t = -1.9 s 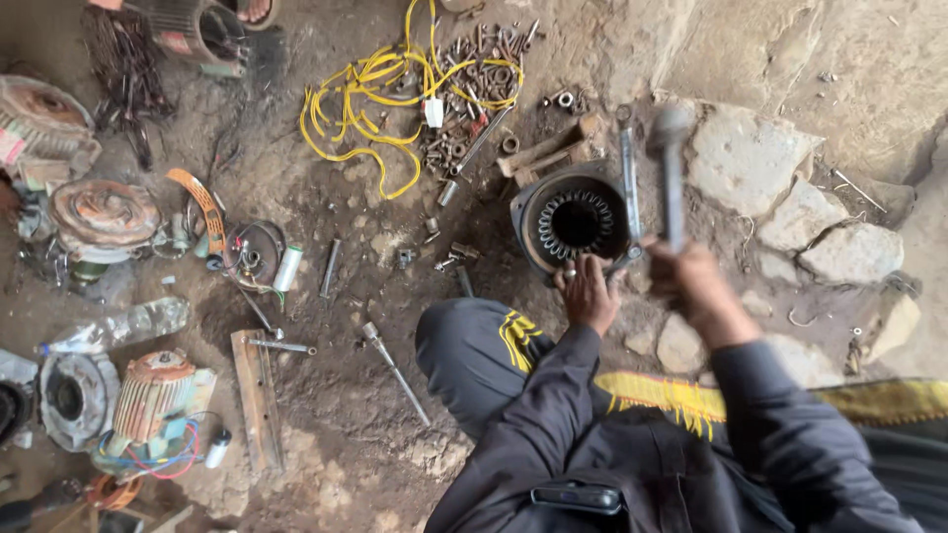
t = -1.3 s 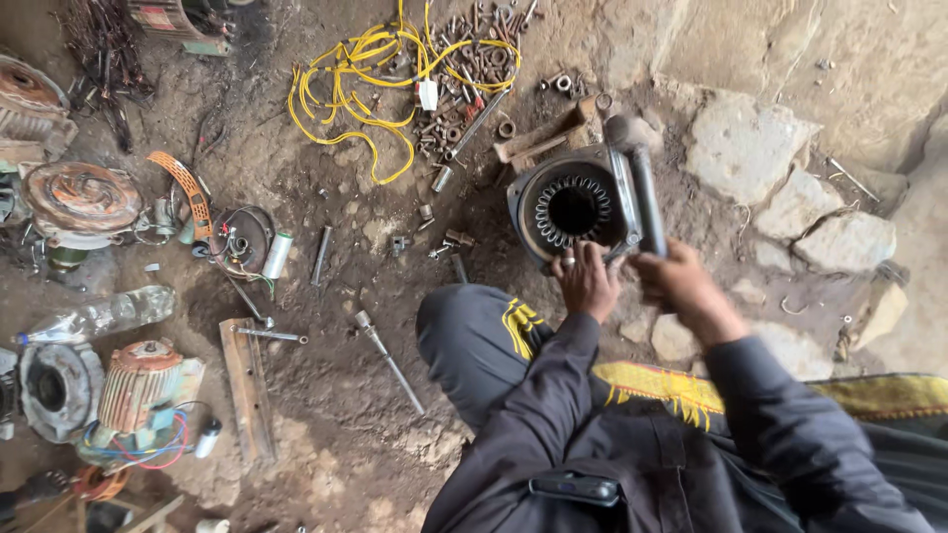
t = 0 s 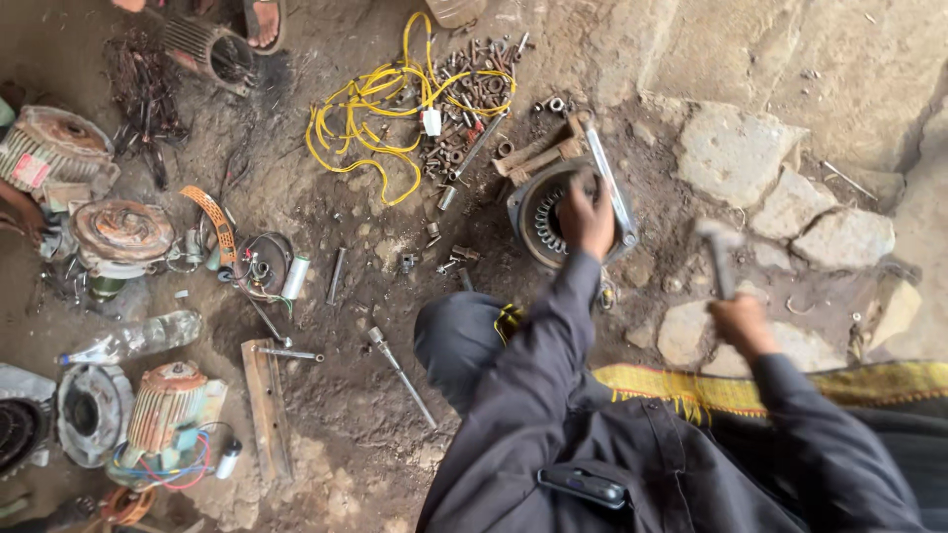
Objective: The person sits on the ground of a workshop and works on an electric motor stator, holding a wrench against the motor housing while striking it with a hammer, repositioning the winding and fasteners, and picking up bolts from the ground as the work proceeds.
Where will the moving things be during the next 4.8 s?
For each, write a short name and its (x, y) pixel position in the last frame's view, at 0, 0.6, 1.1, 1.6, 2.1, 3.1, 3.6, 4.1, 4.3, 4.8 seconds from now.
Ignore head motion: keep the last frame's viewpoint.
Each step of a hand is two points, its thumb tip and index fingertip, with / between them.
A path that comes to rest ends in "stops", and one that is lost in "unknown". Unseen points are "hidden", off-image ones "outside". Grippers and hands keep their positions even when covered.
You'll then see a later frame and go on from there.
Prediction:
steel hammer: (721, 271) (692, 287) (714, 129) (752, 100) (721, 128) (601, 156) (600, 196) (591, 202) (601, 213) (731, 183)
long silver ring wrench: (609, 181) (606, 176) (608, 177) (596, 178) (593, 182) (584, 183) (588, 192) (589, 199) (592, 197) (582, 188)
left hand: (607, 171)/(587, 163) (603, 132)/(611, 141) (623, 186)/(627, 191) (610, 187)/(617, 183) (611, 188)/(618, 185) (604, 192)/(609, 195) stops
right hand: (698, 299)/(708, 308) (675, 315)/(690, 322) (688, 160)/(692, 192) (701, 149)/(706, 165) (707, 193)/(707, 201) (626, 226)/(625, 221) (611, 247)/(617, 241) (605, 253)/(606, 244) (618, 280)/(621, 275) (709, 188)/(711, 189)

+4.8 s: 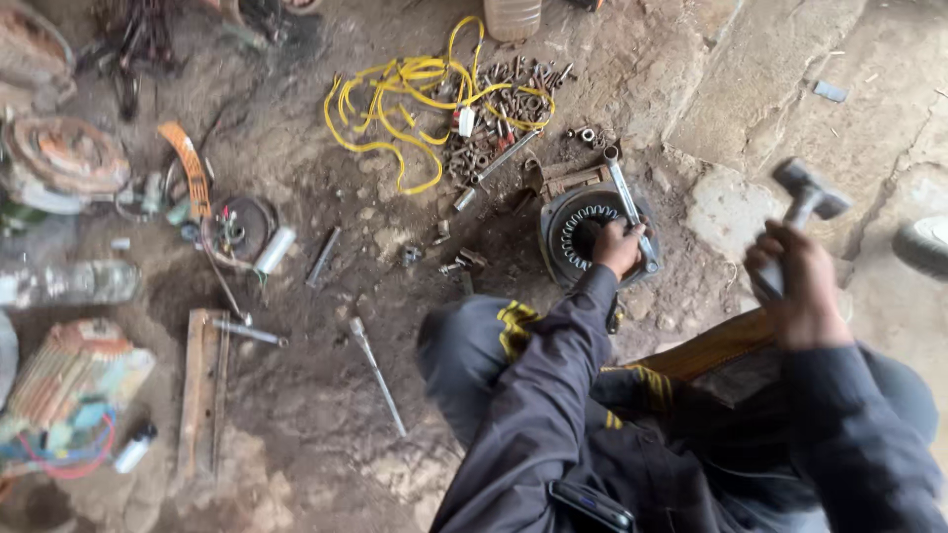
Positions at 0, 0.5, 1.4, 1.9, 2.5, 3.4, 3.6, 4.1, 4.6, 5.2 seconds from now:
steel hammer: (795, 221) (824, 169) (831, 171) (751, 183) (748, 200) (732, 195) (635, 248) (770, 166) (722, 180) (746, 178)
long silver ring wrench: (630, 207) (644, 207) (654, 208) (646, 201) (645, 204) (635, 210) (632, 206) (628, 206) (629, 204) (629, 213)
left hand: (651, 216)/(657, 213) (657, 224)/(662, 219) (542, 228)/(532, 221) (555, 231)/(550, 237) (556, 235)/(548, 241) (547, 236)/(544, 237) (543, 237)/(542, 239) (542, 238)/(541, 240) (544, 240)/(545, 241) (548, 243)/(551, 247)
right hand: (772, 223)/(774, 224) (784, 194)/(781, 188) (778, 210)/(789, 212) (727, 234)/(727, 230) (726, 250)/(721, 245) (705, 249)/(698, 246) (662, 300)/(657, 272) (738, 218)/(745, 227) (718, 247)/(709, 243) (729, 235)/(732, 227)

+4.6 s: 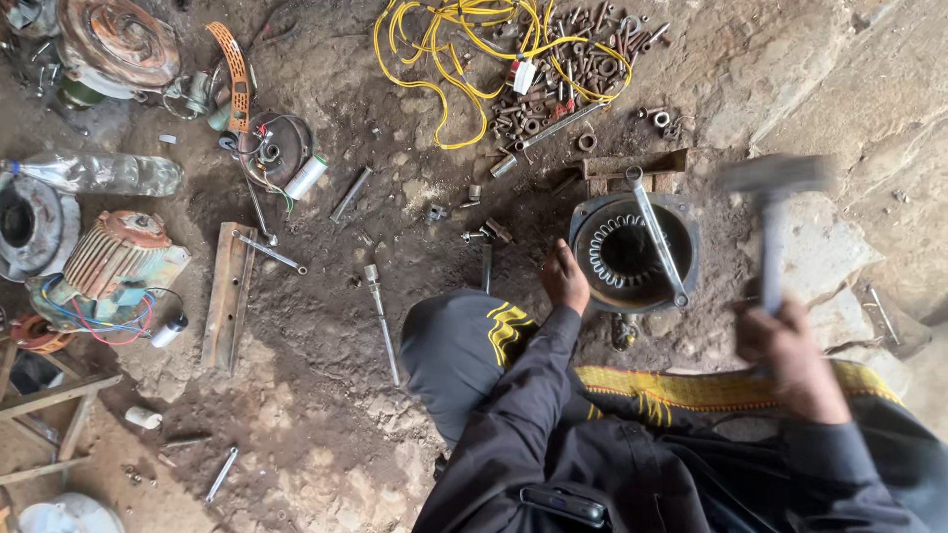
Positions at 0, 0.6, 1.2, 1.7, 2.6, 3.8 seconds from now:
steel hammer: (773, 244) (808, 245) (806, 245) (782, 251) (851, 272) (677, 327)
long silver ring wrench: (658, 237) (659, 241) (658, 244) (653, 248) (652, 254) (638, 253)
left hand: (562, 241)/(566, 238) (566, 243)/(571, 245) (568, 247)/(574, 248) (564, 245)/(568, 247) (569, 242)/(560, 231) (634, 212)/(613, 212)
right hand: (746, 309)/(738, 301) (768, 294)/(775, 285) (764, 296)/(767, 285) (763, 325)/(754, 313) (810, 347)/(825, 317) (717, 226)/(735, 205)

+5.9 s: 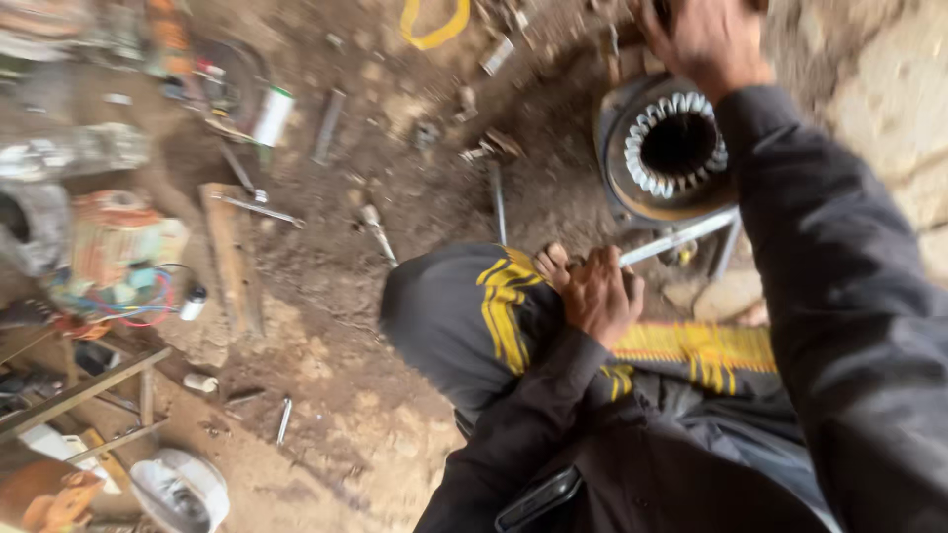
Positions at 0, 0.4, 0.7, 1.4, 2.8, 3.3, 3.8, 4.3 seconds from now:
long silver ring wrench: (674, 240) (689, 234) (683, 224) (697, 260) (713, 251) (744, 269) (759, 243) (759, 236)
grey motor stator housing: (674, 147) (691, 148) (692, 142) (687, 145) (670, 141) (687, 154) (727, 116) (703, 121)
left hand: (628, 269)/(614, 259) (558, 155)/(537, 134) (645, 8)/(551, 18) (615, 7)/(584, 27) (618, 144)/(598, 155) (636, 164)/(613, 166) (905, 94)/(895, 66) (857, 150)/(828, 138)
right hand: (650, 9)/outside (582, 286)/(594, 264) (570, 276)/(571, 247) (619, 340)/(630, 330) (667, 277)/(673, 309) (708, 308)/(705, 332) (801, 301)/(772, 305) (804, 274)/(769, 280)

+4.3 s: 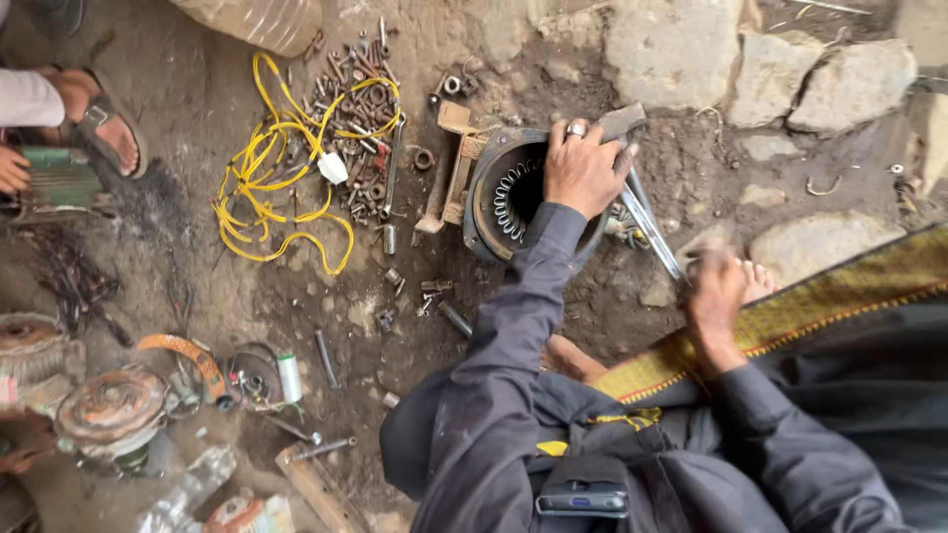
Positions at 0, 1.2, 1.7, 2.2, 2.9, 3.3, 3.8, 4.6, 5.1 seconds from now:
steel hammer: (637, 178) (659, 145) (721, 196) (636, 359) (671, 332) (641, 250) (660, 295) (679, 338) (685, 336)
long silver ring wrench: (652, 234) (614, 277) (614, 277) (602, 291) (603, 304) (603, 304) (603, 304) (606, 289) (611, 285)
grey motor stator housing: (533, 197) (526, 210) (510, 228) (510, 228) (510, 228) (510, 228) (518, 226) (516, 215) (521, 212)
left hand: (636, 147)/(619, 147) (415, 199)/(377, 212) (493, 244)/(474, 240) (596, 279)/(602, 267) (503, 341)/(488, 326) (600, 387)/(589, 366) (559, 260)/(465, 248) (597, 216)/(500, 143) (597, 213)/(501, 144)
right hand: (711, 237)/(698, 255) (648, 184)/(663, 194) (733, 284)/(718, 271) (656, 428)/(651, 403) (699, 423)/(700, 395) (684, 333)/(684, 300) (671, 367)/(676, 343) (674, 408)/(670, 378) (682, 399)/(696, 375)

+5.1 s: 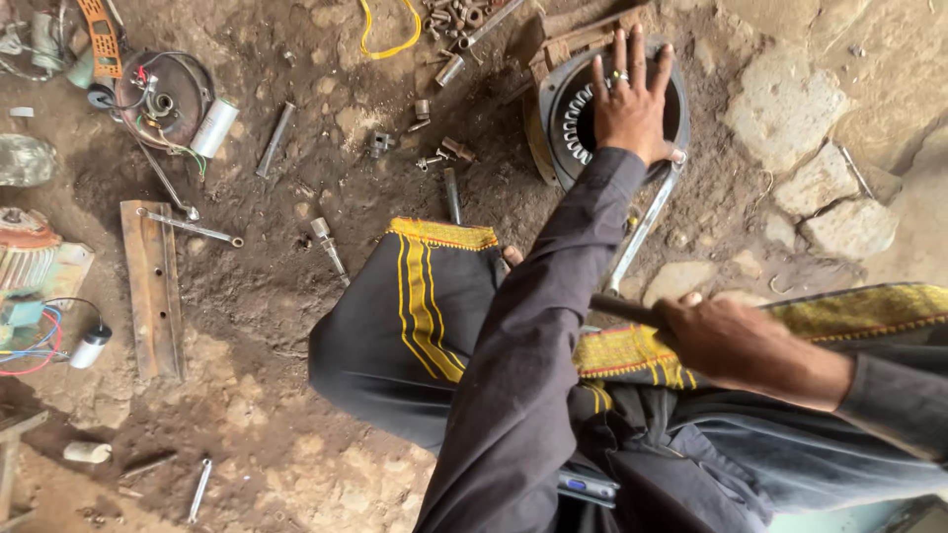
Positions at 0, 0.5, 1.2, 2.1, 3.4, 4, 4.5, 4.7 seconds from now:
steel hammer: (637, 314) (611, 337) (614, 344) (613, 358) (575, 352) (712, 365) (728, 313) (766, 326)
long silver ring wrench: (646, 224) (647, 225) (640, 227) hidden (670, 208) (677, 203) (694, 195) (687, 197)
right hand: (650, 337)/(666, 327) (619, 380)/(626, 354) (628, 405)/(628, 374) (626, 414)/(622, 370) (616, 417)/(610, 369) (700, 405)/(695, 353) (732, 375)/(730, 339) (747, 378)/(753, 348)

